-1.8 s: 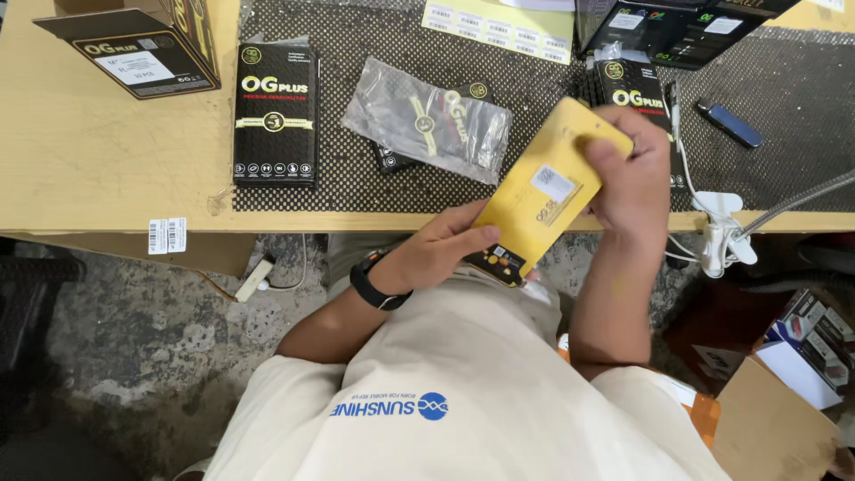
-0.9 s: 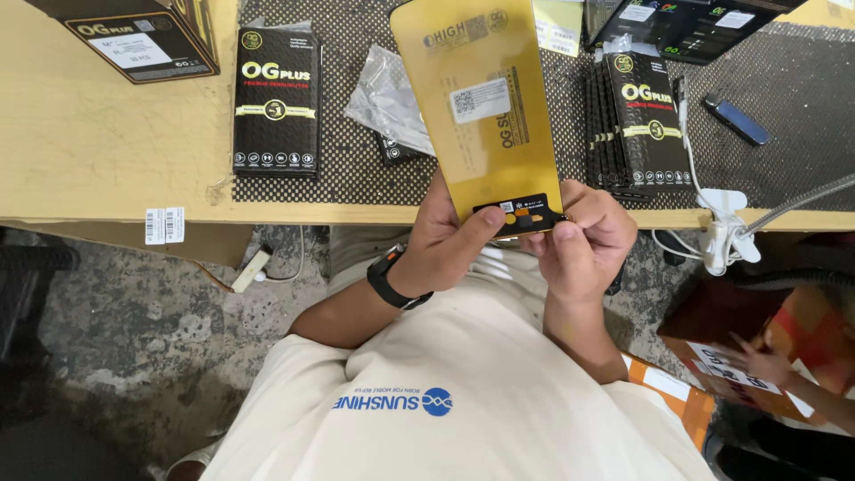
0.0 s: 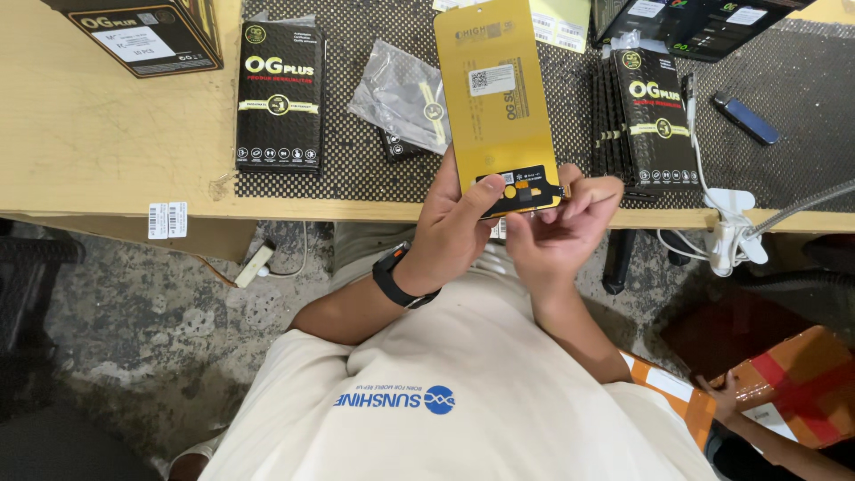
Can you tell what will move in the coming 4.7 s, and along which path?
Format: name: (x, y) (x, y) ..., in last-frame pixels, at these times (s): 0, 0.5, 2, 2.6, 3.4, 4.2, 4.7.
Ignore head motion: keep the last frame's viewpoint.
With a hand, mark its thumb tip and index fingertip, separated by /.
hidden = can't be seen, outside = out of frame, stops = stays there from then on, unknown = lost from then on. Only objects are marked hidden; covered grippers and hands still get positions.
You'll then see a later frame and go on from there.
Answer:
phone screen with yellow back and OG Plus film: (497, 107) (490, 105) (578, 141) (554, 120) (564, 142) (561, 158) (564, 178)
left hand: (496, 184)/(499, 139) (497, 188)/(502, 145) (490, 214)/(494, 219) (497, 213)/(500, 200) (466, 214)/(473, 198) (451, 211)/(469, 182) (439, 202)/(473, 190)
right hand: (518, 214)/(577, 217) (524, 208)/(570, 217) (694, 149)/(694, 143) (573, 137)/(577, 154) (664, 267)/(654, 264) (644, 281)/(634, 268) (663, 276)/(652, 265)

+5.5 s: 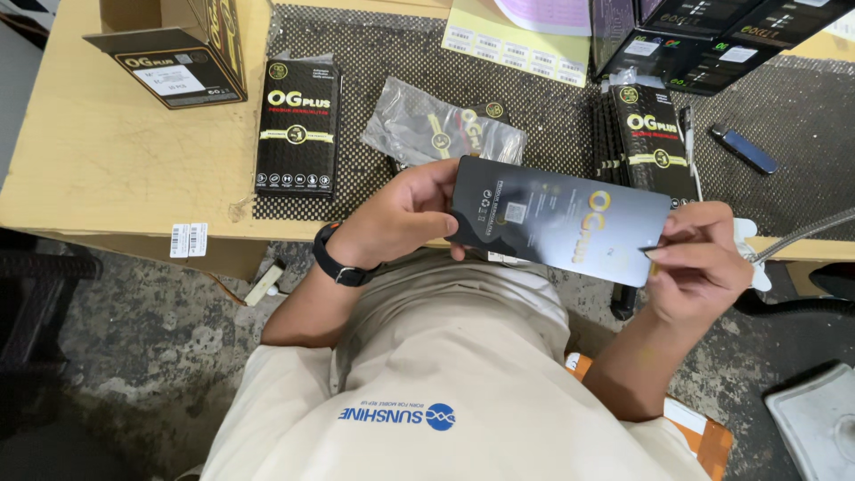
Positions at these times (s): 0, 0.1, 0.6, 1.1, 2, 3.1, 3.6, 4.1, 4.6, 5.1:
phone screen with yellow back and OG Plus film: (561, 220) (560, 226) (557, 227) (559, 221) (555, 216) (553, 137) (569, 149) (565, 147) (569, 154) (580, 169)
left hand: (459, 234)/(494, 192) (463, 233)/(497, 197) (466, 208)/(487, 211) (475, 204)/(481, 230) (474, 204)/(467, 231) (504, 229)/(498, 189) (513, 240)/(506, 205) (515, 238)/(507, 202) (514, 238)/(507, 204) (523, 252)/(515, 212)
right hand: (651, 272)/(658, 258) (649, 284)/(657, 270) (651, 279)/(659, 273) (669, 228)/(673, 224) (694, 245)/(698, 255) (528, 244)/(549, 183) (535, 222)/(535, 218) (546, 216)/(541, 199) (580, 213)/(559, 177) (608, 183)/(597, 166)

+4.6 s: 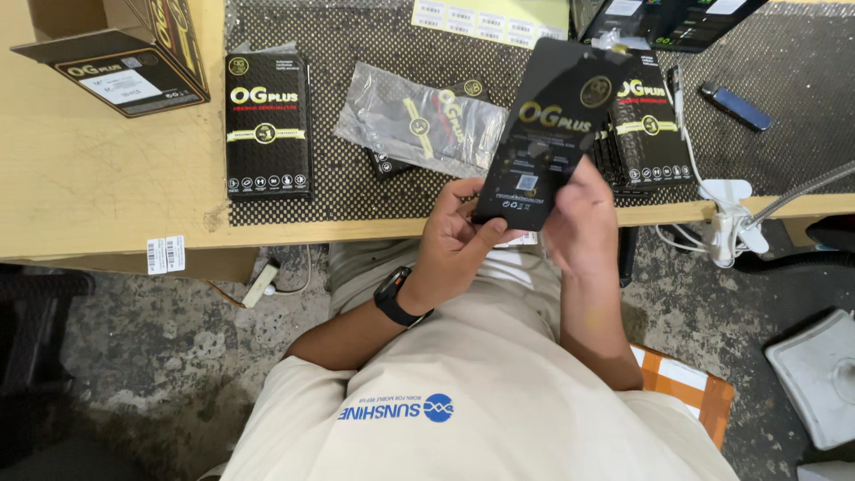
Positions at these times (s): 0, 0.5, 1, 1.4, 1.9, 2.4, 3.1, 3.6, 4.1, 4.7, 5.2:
phone screen with yellow back and OG Plus film: (550, 136) (563, 150) (563, 151) (539, 181) (531, 190) (525, 202) (521, 206) (521, 207) (525, 201) (520, 213) (518, 217)
left hand: (500, 228)/(490, 193) (510, 241)/(499, 201) (511, 241)/(503, 199) (534, 233)/(532, 187) (507, 204)/(531, 202) (529, 226)/(533, 205) (511, 218)/(524, 193) (468, 176)/(534, 185) (498, 198)/(527, 176) (492, 204)/(518, 198) (502, 205)/(502, 229)
right hand: (565, 197)/(542, 161) (592, 162)/(580, 146) (570, 172)/(566, 157) (557, 200)/(543, 183) (562, 208)/(547, 186) (564, 219)/(549, 192) (559, 224)/(542, 201) (560, 215)/(541, 194) (555, 203)/(549, 181) (541, 198)/(557, 142) (550, 187)/(544, 173)

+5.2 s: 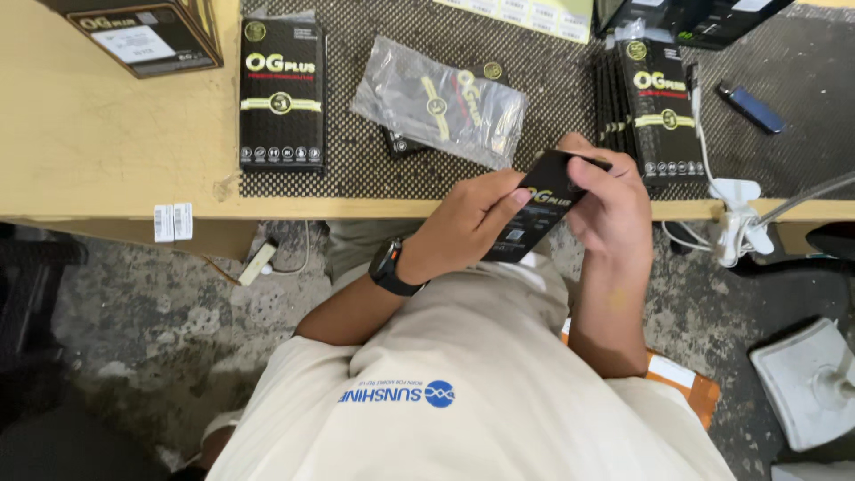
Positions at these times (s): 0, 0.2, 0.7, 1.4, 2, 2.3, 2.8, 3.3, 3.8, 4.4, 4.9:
phone screen with yellow back and OG Plus film: (537, 207) (536, 212) (538, 216) (536, 218) (518, 170) (511, 124) (468, 127) (463, 127) (491, 177) (471, 178) (487, 187)
left hand: (525, 193)/(520, 218) (525, 193)/(512, 225) (524, 195)/(513, 228) (523, 201)/(512, 231) (497, 154)/(512, 159) (511, 193)/(504, 112) (438, 147)/(499, 133) (446, 162)/(487, 128) (500, 221)/(481, 140) (461, 174)/(491, 141) (480, 179)/(509, 150)
right hand: (569, 180)/(565, 165) (588, 175)/(555, 170) (616, 156)/(542, 158) (559, 183)/(548, 163) (522, 226)/(520, 190) (492, 220)/(511, 156) (463, 256)/(464, 196) (478, 231)/(469, 181) (526, 229)/(517, 165) (580, 280)/(557, 243) (549, 263)/(556, 245)

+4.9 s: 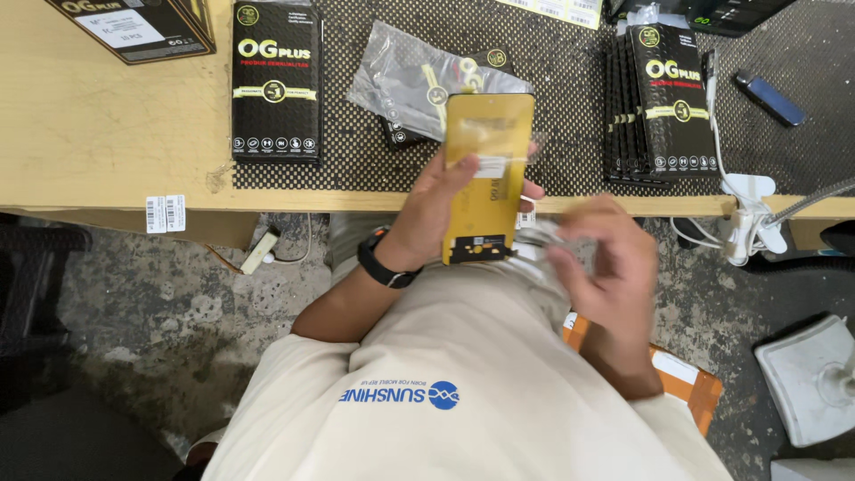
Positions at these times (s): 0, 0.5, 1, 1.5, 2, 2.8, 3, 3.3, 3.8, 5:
phone screen with yellow back and OG Plus film: (485, 176) (484, 174) (497, 192) (474, 180) (486, 133) (503, 151) (502, 152) (503, 150) (506, 153) (491, 161)
clear pen with black grip: (711, 79) (711, 79) (711, 79) (712, 109) (794, 147) (614, 246) (611, 245) (607, 241) (613, 241) (687, 189)
small white barcode sticker: hidden hidden (499, 207) (473, 194) (483, 187) (502, 173) (503, 172) (502, 170) (505, 170) (489, 170)
left hand: (478, 167)/(509, 137) (483, 168)/(498, 136) (488, 186)/(502, 157) (464, 171)/(503, 141) (495, 165)/(518, 106) (506, 149)/(532, 120) (506, 149)/(531, 120) (506, 143)/(532, 120) (511, 143)/(533, 120) (480, 192)/(524, 123)
right hand: (550, 256)/(558, 237) (471, 206)/(498, 205) (492, 209)/(610, 128) (709, 162)/(717, 148) (763, 153)/(824, 120) (516, 199)/(538, 201) (514, 196)/(533, 199) (513, 194)/(532, 197) (513, 193)/(532, 197) (775, 129)/(753, 139)

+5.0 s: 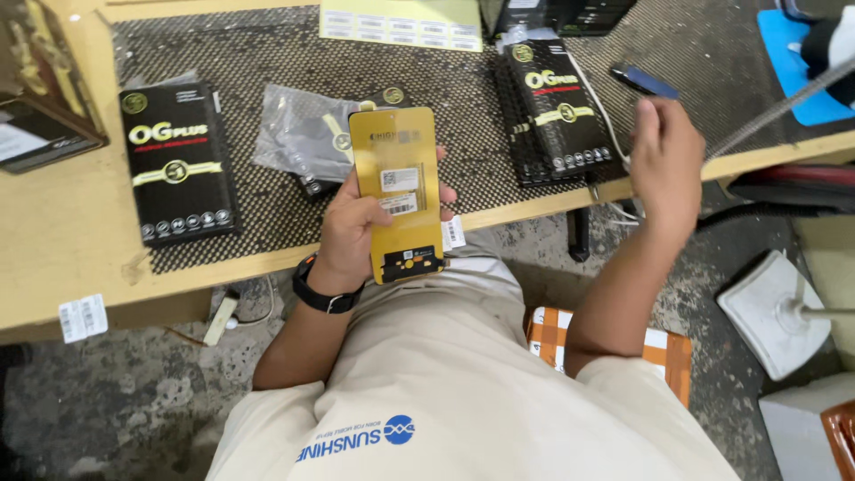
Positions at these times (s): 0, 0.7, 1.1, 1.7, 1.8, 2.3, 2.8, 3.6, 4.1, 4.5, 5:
phone screen with yellow back and OG Plus film: (399, 195) (501, 172) (623, 171) (641, 181) (643, 187) (606, 206) (536, 212) (504, 220) (538, 232) (649, 140) (597, 136)
clear plastic bag: (310, 134) (310, 134) (342, 141) (364, 193) (376, 206) (337, 145) (371, 149) (385, 137) (439, 267) (434, 259) (439, 272)
left hand: (395, 228)/(423, 154) (501, 244)/(480, 144) (384, 167)/(378, 146) (413, 178)/(407, 182) (416, 197)/(410, 198) (291, 143)/(296, 167) (344, 161)/(344, 178) (331, 153)/(341, 169) (427, 254)/(411, 176) (455, 244)/(457, 206) (455, 268)/(463, 230)
right hand: (650, 112)/(637, 124) (476, 229)/(479, 194) (594, 219)/(621, 169) (606, 228)/(636, 174) (609, 233)/(636, 180) (582, 258)/(598, 195) (540, 266)/(523, 221) (512, 273)/(496, 240) (560, 257)/(537, 251) (638, 177)/(669, 114) (573, 184)/(581, 179)

